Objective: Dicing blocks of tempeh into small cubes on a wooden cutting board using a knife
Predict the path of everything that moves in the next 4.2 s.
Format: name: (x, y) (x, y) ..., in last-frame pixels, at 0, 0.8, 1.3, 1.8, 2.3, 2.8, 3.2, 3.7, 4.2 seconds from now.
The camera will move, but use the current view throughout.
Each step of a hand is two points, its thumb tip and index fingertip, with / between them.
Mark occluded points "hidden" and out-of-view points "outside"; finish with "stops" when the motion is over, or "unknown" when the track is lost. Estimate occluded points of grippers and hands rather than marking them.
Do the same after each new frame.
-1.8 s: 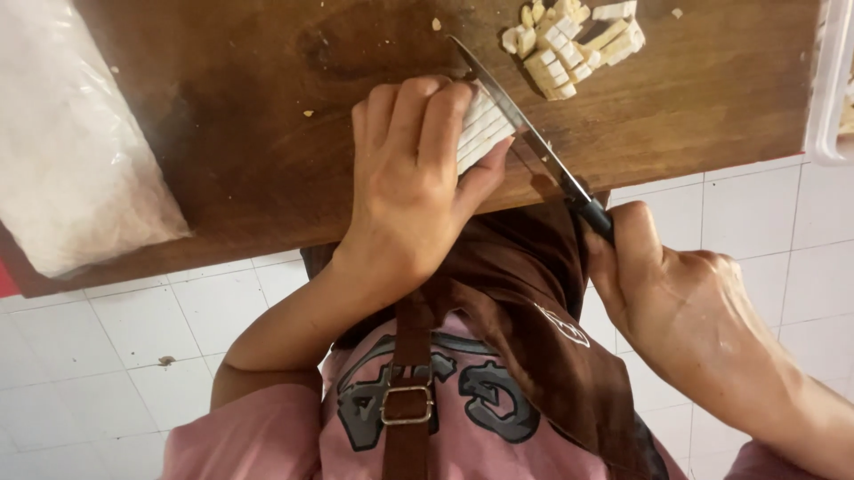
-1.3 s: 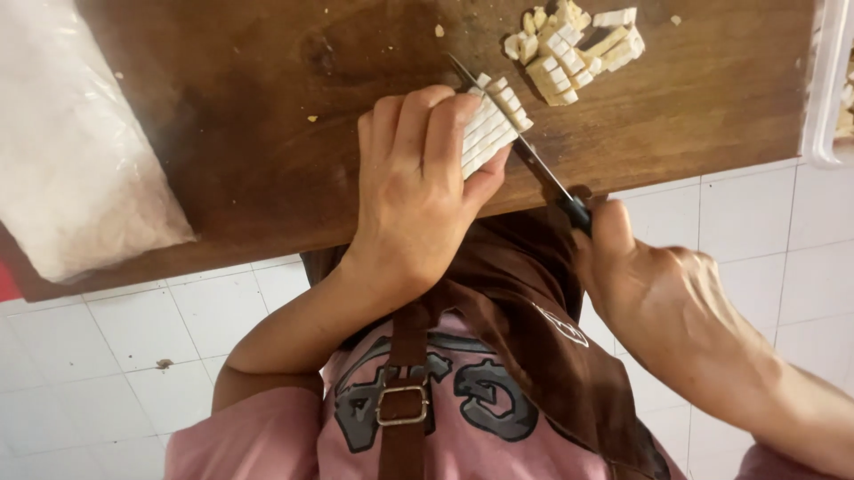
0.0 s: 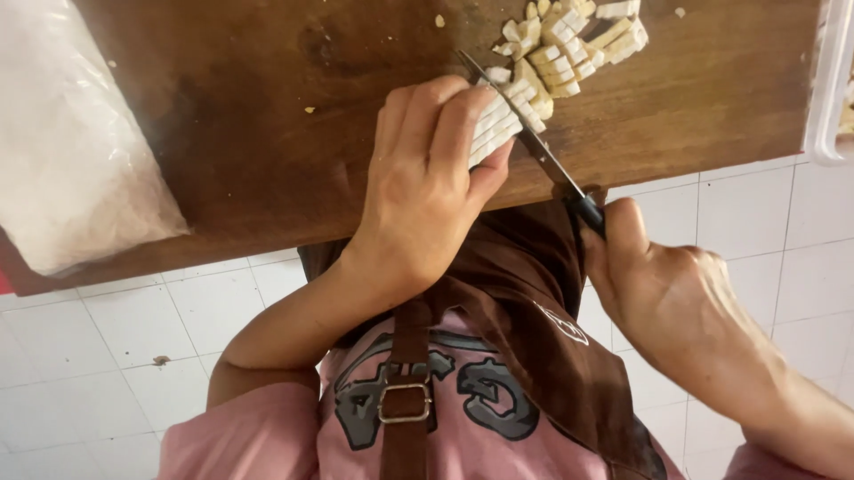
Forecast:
black-handled kitchen knife: (547, 159) (537, 139) (564, 125) (548, 157) (540, 160) (552, 147) (555, 160) (532, 155) (545, 154)
left hand: (500, 134)/(486, 94) (496, 127)/(489, 113) (502, 126)/(483, 93) (496, 135)/(475, 114) (493, 139)/(478, 113) (503, 142)/(470, 110) (488, 139)/(470, 115) stops
right hand: (584, 247)/(618, 238) (582, 232)/(615, 229) (591, 225)/(625, 219) (588, 253)/(625, 252) (576, 245)/(603, 227) (592, 240)/(624, 239) (603, 246)/(638, 249) (574, 239)/(605, 227) (589, 245)/(623, 249)

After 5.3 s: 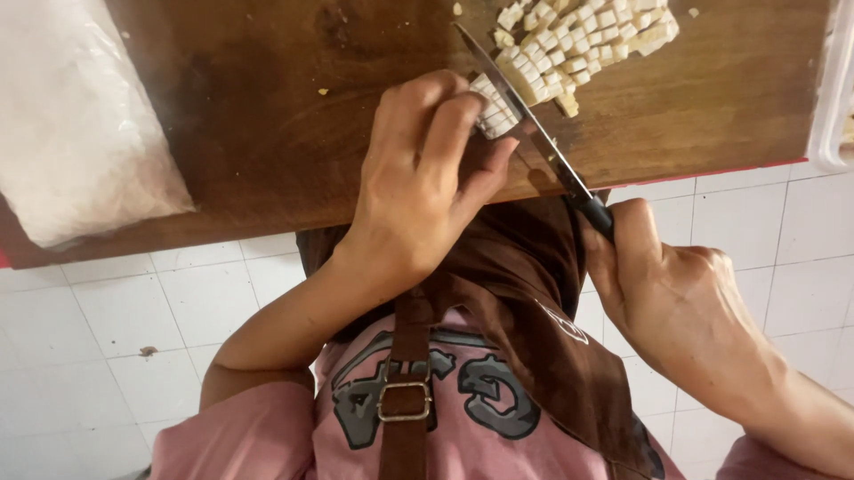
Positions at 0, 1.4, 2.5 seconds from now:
black-handled kitchen knife: (551, 149) (549, 161) (596, 145)
bundle of sliced tempeh strips: (494, 108) (486, 111) (504, 78)
left hand: (513, 137)/(480, 107) (495, 131)/(473, 107) (501, 76)/(493, 59)
right hand: (590, 243)/(624, 248) (590, 257)/(628, 253) (629, 242)/(651, 240)

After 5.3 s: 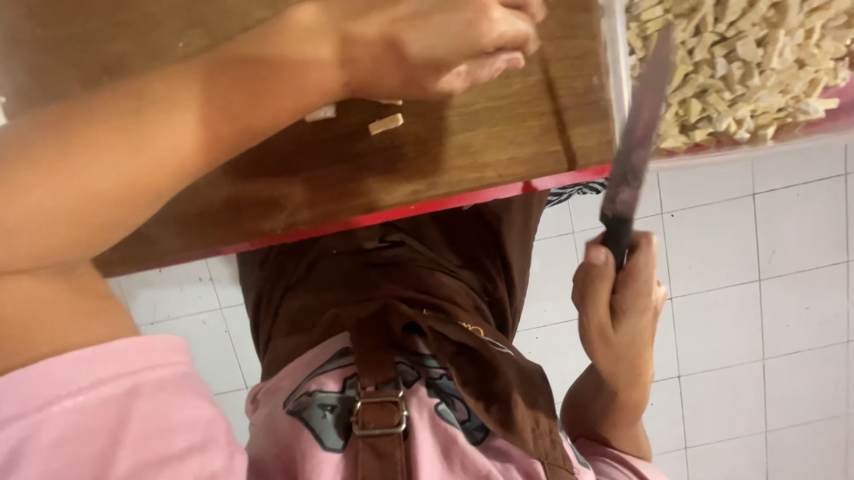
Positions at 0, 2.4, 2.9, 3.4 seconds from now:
black-handled kitchen knife: (632, 157) (398, 135) (829, 100) (763, 113)
left hand: (526, 65)/(496, 75) (386, 23)/(355, 21) unknown
right hand: (604, 248)/(598, 260) (426, 193)/(430, 190) (810, 156)/(821, 133) (760, 176)/(721, 191)

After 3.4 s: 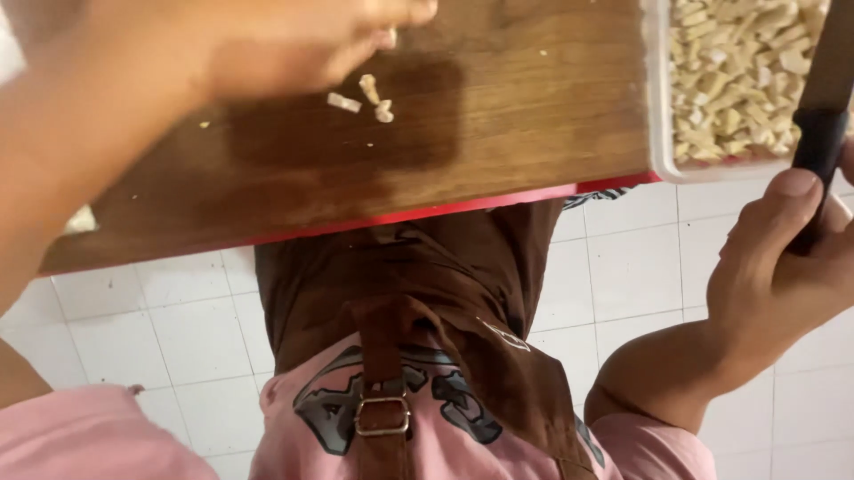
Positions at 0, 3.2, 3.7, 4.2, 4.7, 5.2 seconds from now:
black-handled kitchen knife: (825, 113) outside (701, 97) (553, 127) (303, 112) (359, 106)
plastic-wrapped tempeh block: (77, 217) (77, 217) (77, 217) (77, 217) (151, 117) (148, 103)
right hand: (817, 179)/(769, 194) outside unknown

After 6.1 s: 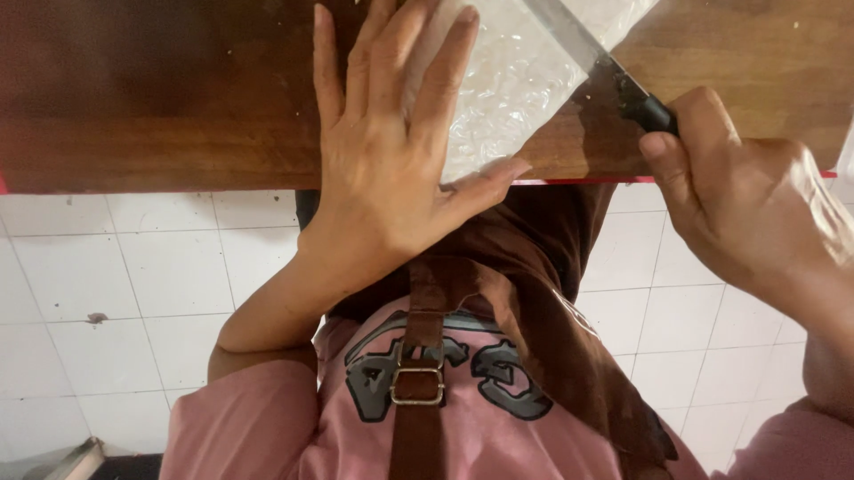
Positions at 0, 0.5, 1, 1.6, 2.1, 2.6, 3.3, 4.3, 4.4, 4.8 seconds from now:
black-handled kitchen knife: (607, 67) (604, 91) (624, 95) (584, 50) (634, 107) (642, 118) (630, 131) (840, 147) (822, 137) (737, 89)
plastic-wrapped tempeh block: (527, 56) (526, 65) (556, 70) (556, 70) (587, 72) (599, 84) (621, 87) (594, 75) (617, 89) (635, 111)
left hand: (536, 154)/(472, 22) (512, 147)/(496, 49) (531, 166)/(519, 67) (544, 158)/(532, 50) (566, 155)/(545, 60) (572, 161)/(561, 66) (578, 165)/(589, 79) (554, 153)/(590, 8) (574, 172)/(617, 20) (589, 238)/(661, 19)
right hand: (651, 141)/(681, 140) (639, 159)/(685, 163) (656, 158)/(728, 178) (620, 109)/(669, 108) (690, 163)/(736, 182) (669, 171)/(711, 163) (663, 221)/(701, 220) (825, 175)/(837, 121) unknown

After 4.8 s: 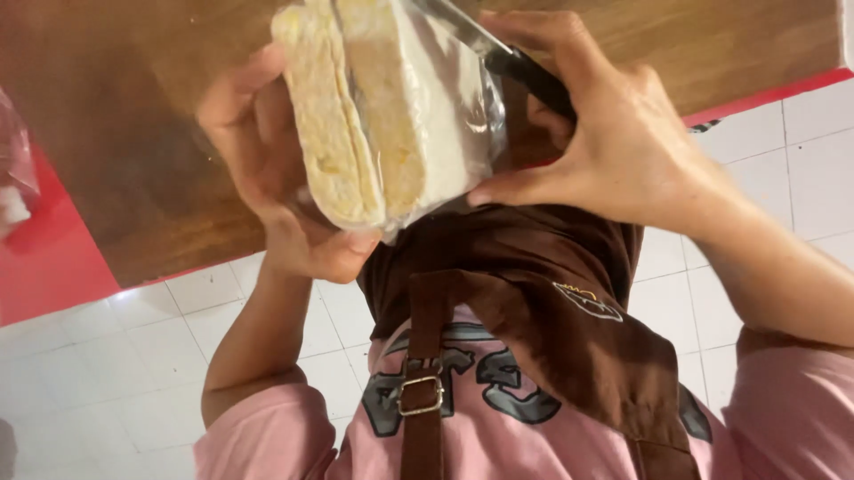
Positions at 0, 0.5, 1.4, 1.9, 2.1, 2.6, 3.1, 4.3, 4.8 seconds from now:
black-handled kitchen knife: (496, 53) (559, 75) (574, 25) outside outside (685, 2) (577, 134) (552, 110) (536, 120)
plastic-wrapped tempeh block: (384, 113) (464, 129) (482, 95) (434, 92) (417, 99) (384, 49) (393, 53) (387, 91) (386, 83)
left hand: (371, 228)/(264, 67) (506, 223)/(413, 50) (537, 179)/(481, 37) (493, 188)/(425, 51) (472, 191)/(401, 57) (410, 124)/outside (406, 134)/outside (419, 172)/outside (453, 172)/outside
right hand: (477, 203)/(500, 20) (495, 197)/(531, 90) (514, 113)/(554, 81) (450, 80)/(475, 42) (437, 84)/(475, 39) (738, 63)/outside (667, 138)/(592, 129) (679, 71)/(557, 98) (638, 114)/(538, 109)

